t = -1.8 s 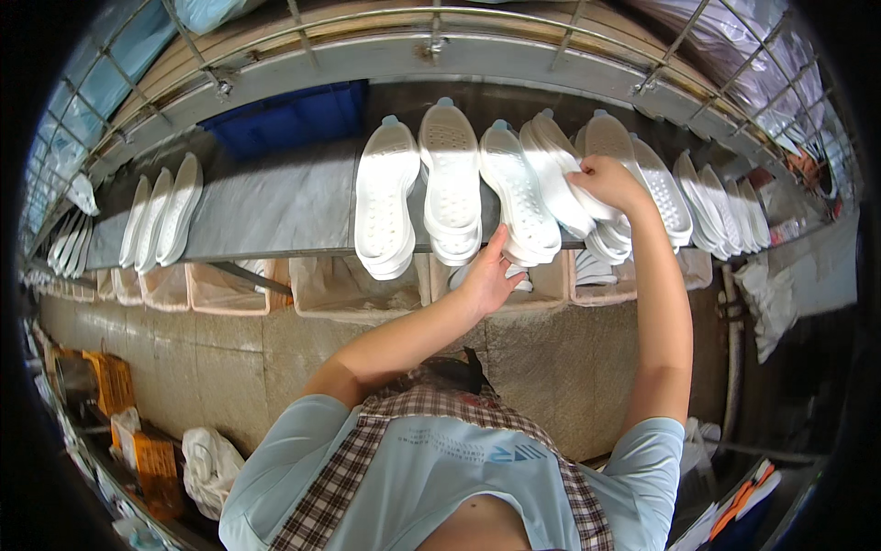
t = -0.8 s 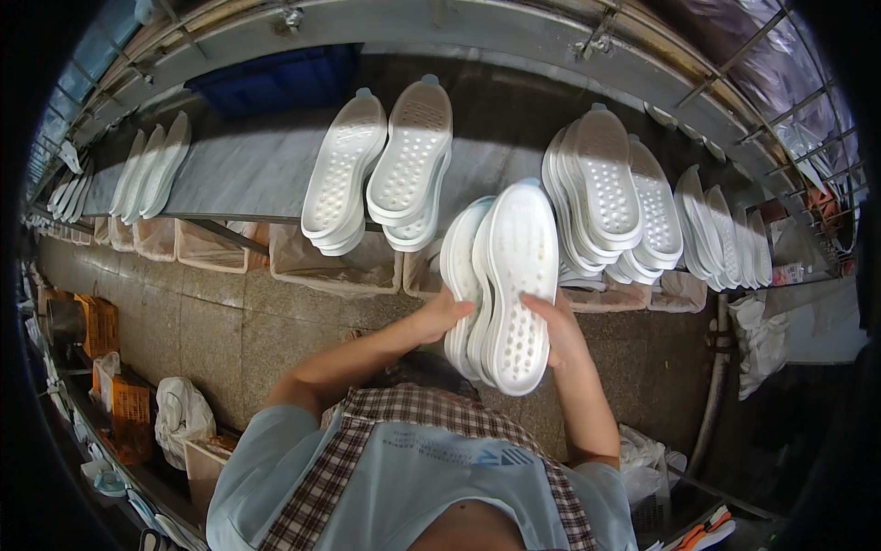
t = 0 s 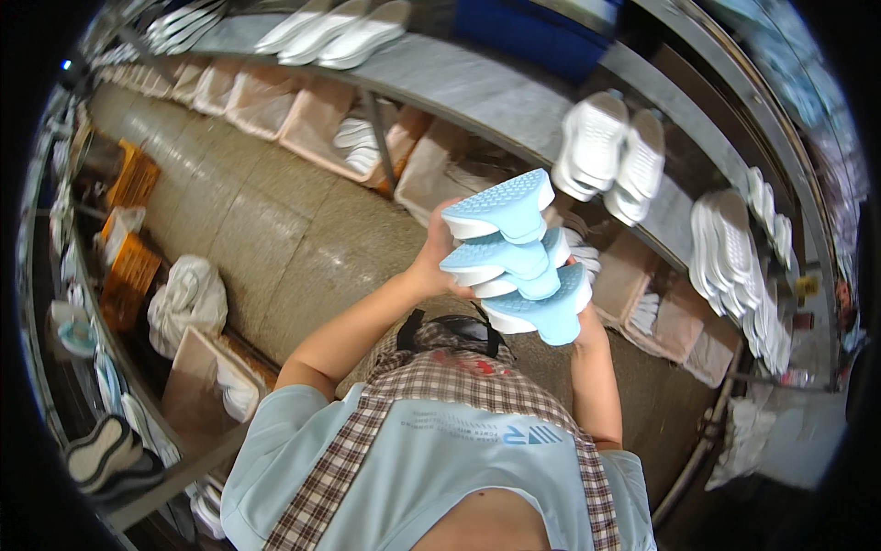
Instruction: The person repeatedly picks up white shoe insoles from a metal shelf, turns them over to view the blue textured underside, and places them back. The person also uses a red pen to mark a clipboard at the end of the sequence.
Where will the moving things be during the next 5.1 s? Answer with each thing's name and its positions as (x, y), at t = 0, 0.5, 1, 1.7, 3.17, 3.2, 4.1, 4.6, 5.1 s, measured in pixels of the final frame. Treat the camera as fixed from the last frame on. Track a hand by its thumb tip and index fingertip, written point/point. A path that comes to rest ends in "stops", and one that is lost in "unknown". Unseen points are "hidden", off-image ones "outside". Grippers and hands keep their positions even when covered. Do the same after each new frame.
stack of white and blue soles: (591, 145) (591, 145) (591, 145) (591, 145) (591, 145) (591, 145) (591, 145) (591, 145) (578, 174)
white sole with blue tread: (527, 273) (445, 274) (437, 265) (413, 243) hidden hidden (473, 100) (529, 86) (541, 98)
white sole with blue tread: (545, 307) (478, 290) (474, 272) (435, 247) (388, 254) (392, 257) (470, 72) (535, 61) (570, 97)
white sole with blue tread: (496, 256) (406, 265) (404, 259) (386, 232) hidden hidden (470, 131) (508, 109) (497, 82)
white sole with blue tread: (498, 207) (371, 223) (366, 223) (356, 218) hidden hidden (474, 155) (507, 131) (504, 120)
left hand: (479, 299)/(464, 204) (383, 282)/(335, 216) (374, 274)/(340, 212) (397, 265)/(372, 216) (343, 237)/(402, 214) (345, 236)/(406, 216) (470, 70)/(475, 80) (551, 63)/(553, 33) (571, 180)/(571, 150)
right hand: (542, 310)/(550, 249) (442, 293)/(437, 236) unknown

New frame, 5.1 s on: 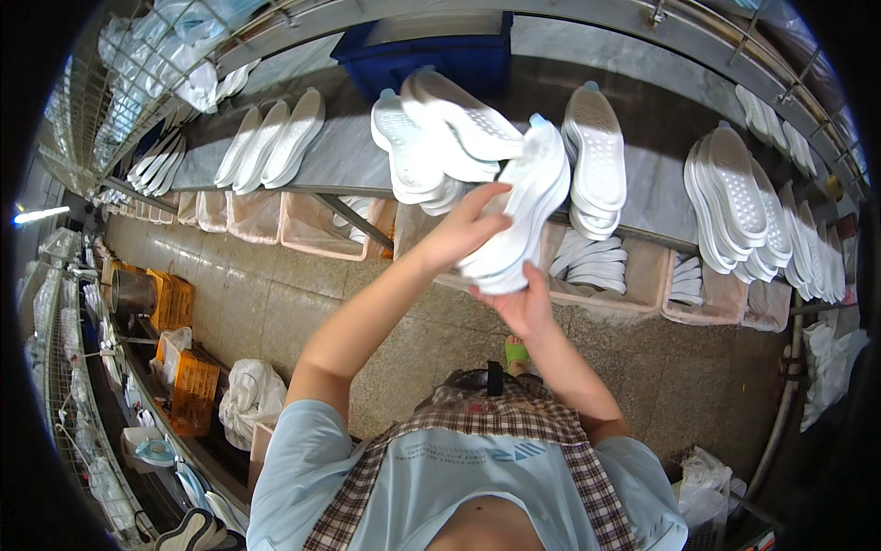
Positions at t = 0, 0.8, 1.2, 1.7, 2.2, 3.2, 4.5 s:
stack of white and blue soles: (520, 207) (412, 296) (352, 303) (305, 309) (314, 315) (332, 323) (407, 309)
left hand: (505, 224)/(503, 183) (403, 361)/(411, 297) (370, 375)/(380, 307) (267, 343)/(307, 274) (295, 335)/(337, 283) (300, 323)/(347, 283) (381, 308)/(394, 290)
right hand: (523, 258)/(503, 241) (446, 357)/(460, 340) (457, 356)/(511, 307) (475, 357)/(507, 282) (377, 430)/(368, 333) (390, 364)/(351, 326) (451, 340)/(442, 309)

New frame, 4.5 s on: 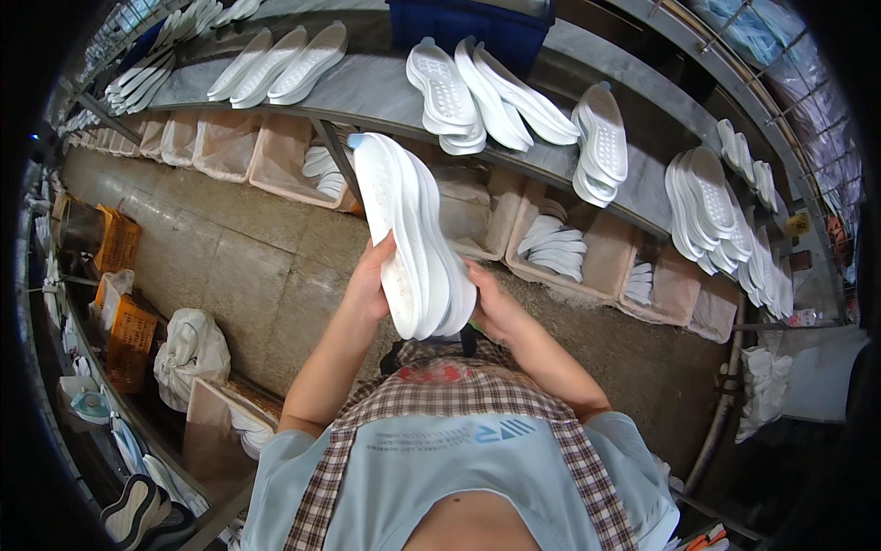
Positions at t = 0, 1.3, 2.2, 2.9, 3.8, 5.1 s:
stack of white and blue soles: (413, 241) (368, 83) stops
stack of white and blue soles: (600, 142) (522, 150) (332, 274) (286, 292) (275, 279) (619, 164)
left hand: (394, 232)/(401, 221) (484, 166)/(466, 141) (341, 236)/(344, 210) (327, 241)/(351, 231) (275, 236)/(307, 204) (524, 141)/(490, 147)
right hand: (471, 268)/(452, 244) (539, 261)/(590, 214) (400, 307)/(391, 270) (344, 303)/(319, 260) (512, 210)/(451, 182) (639, 175)/(621, 171)

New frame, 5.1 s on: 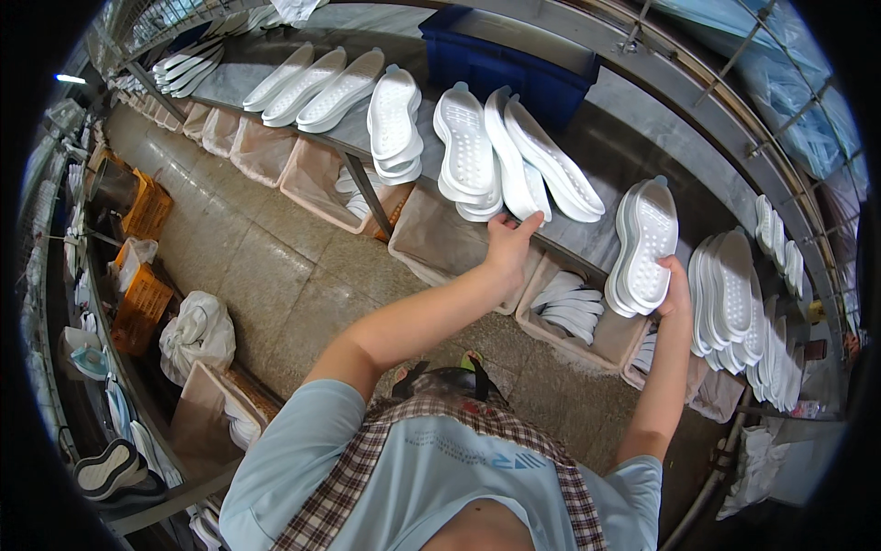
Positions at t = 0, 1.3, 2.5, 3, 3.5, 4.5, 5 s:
white sole with blue tread: (513, 156) (341, 239) (255, 298) (257, 303) (248, 309) (265, 294) (218, 322)
white sole with blue tread: (555, 160) (563, 229) (427, 269) (380, 287) (331, 302) (289, 317) (554, 193)
left hand: (542, 213)/(510, 210) (368, 296)/(399, 296) (307, 334)/(334, 332) (300, 324)/(324, 311) (294, 328)/(315, 312) (296, 321)/(312, 302) (263, 334)/(280, 312)
right hand: (661, 260)/(644, 252) (588, 267)/(579, 238) (530, 287)/(502, 254) (507, 278)/(477, 265) (476, 272)/(445, 262) (448, 261)/(421, 253) (584, 184)/(592, 183)

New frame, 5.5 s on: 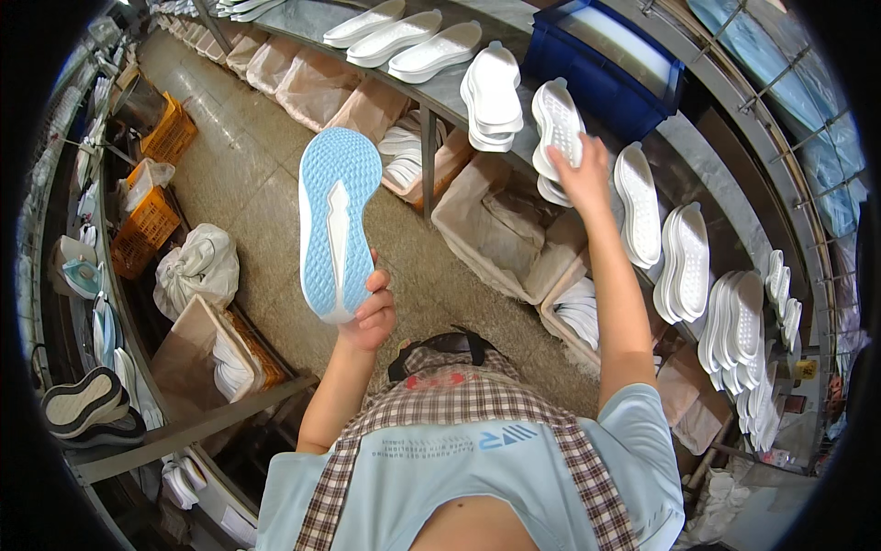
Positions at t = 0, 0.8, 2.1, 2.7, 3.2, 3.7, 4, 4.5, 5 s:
white sole with blue tread: (337, 225) (363, 211) (359, 227) (347, 237) (358, 227) (335, 233) (337, 233) (347, 229) (367, 225)
white sole with blue tread: (559, 131) (607, 181) (663, 193) (661, 206) stops
white sole with blue tread: (553, 172) (553, 172) (553, 172) (590, 155) (591, 177) (582, 174) (579, 174) (583, 174) (600, 182)
left hand: (344, 269)/(375, 247) (365, 261)/(397, 241) (356, 267)/(384, 255) (343, 274)/(381, 258) (349, 269)/(395, 258) (345, 276)/(379, 263) (347, 276)/(380, 262) (348, 271)/(382, 266) (353, 268)/(396, 285)
right hand: (552, 156)/(582, 139) (640, 260)/(616, 221) (658, 248)/(669, 217) (593, 209)/(606, 188) (632, 282)/(618, 238) (625, 280)/(605, 235) (625, 275)/(603, 232) (624, 274)/(607, 235) (635, 297)/(618, 246)

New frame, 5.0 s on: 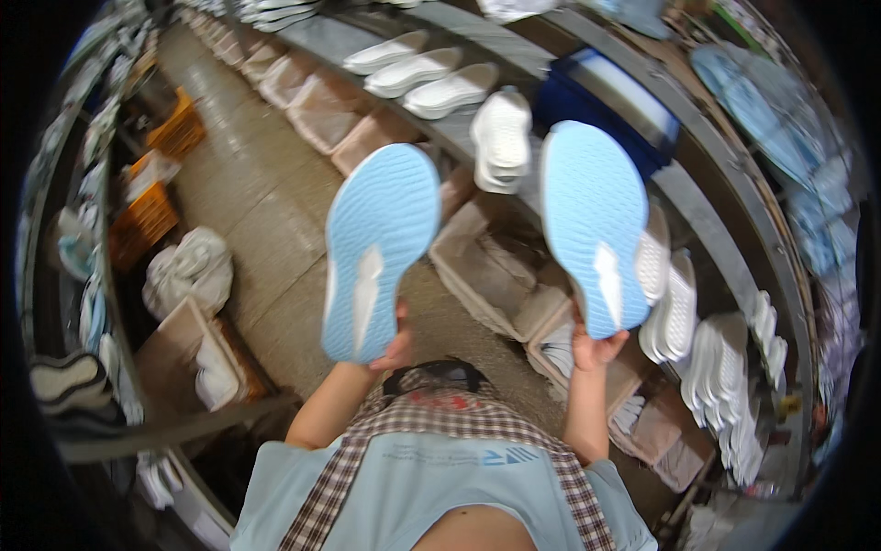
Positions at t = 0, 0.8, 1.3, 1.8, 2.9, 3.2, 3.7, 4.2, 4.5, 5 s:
white sole with blue tread: (377, 252) (368, 257) (370, 259) (365, 256) (419, 248) (427, 244) (411, 254) (405, 256) (390, 259) (383, 261)
white sole with blue tread: (631, 240) (631, 240) (631, 240) (631, 240) (631, 240) (631, 240) (651, 247) (646, 291) (646, 307) (634, 324)
white sole with blue tread: (654, 256) (654, 256) (654, 256) hidden (682, 255) (689, 289) stops
white sole with blue tread: (596, 229) (603, 222) (605, 227) (606, 228) (557, 188) stops
left hand: (359, 292)/(401, 312) (352, 302)/(394, 328) (356, 304)/(397, 332) (360, 297)/(400, 286) (413, 294)/(448, 286) (418, 288)/(456, 285) (391, 291)/(437, 298) (381, 298)/(427, 318) (370, 300)/(415, 318) (367, 304)/(414, 315)
right hand: (622, 336)/(608, 288) (623, 332)/(610, 285) (625, 337)/(613, 291) (627, 337)/(615, 289) (668, 285)/(683, 267) (675, 306)/(691, 291) (630, 300)/(613, 269) (610, 359)/(568, 289) (617, 348)/(568, 279) (625, 323)/(574, 259)

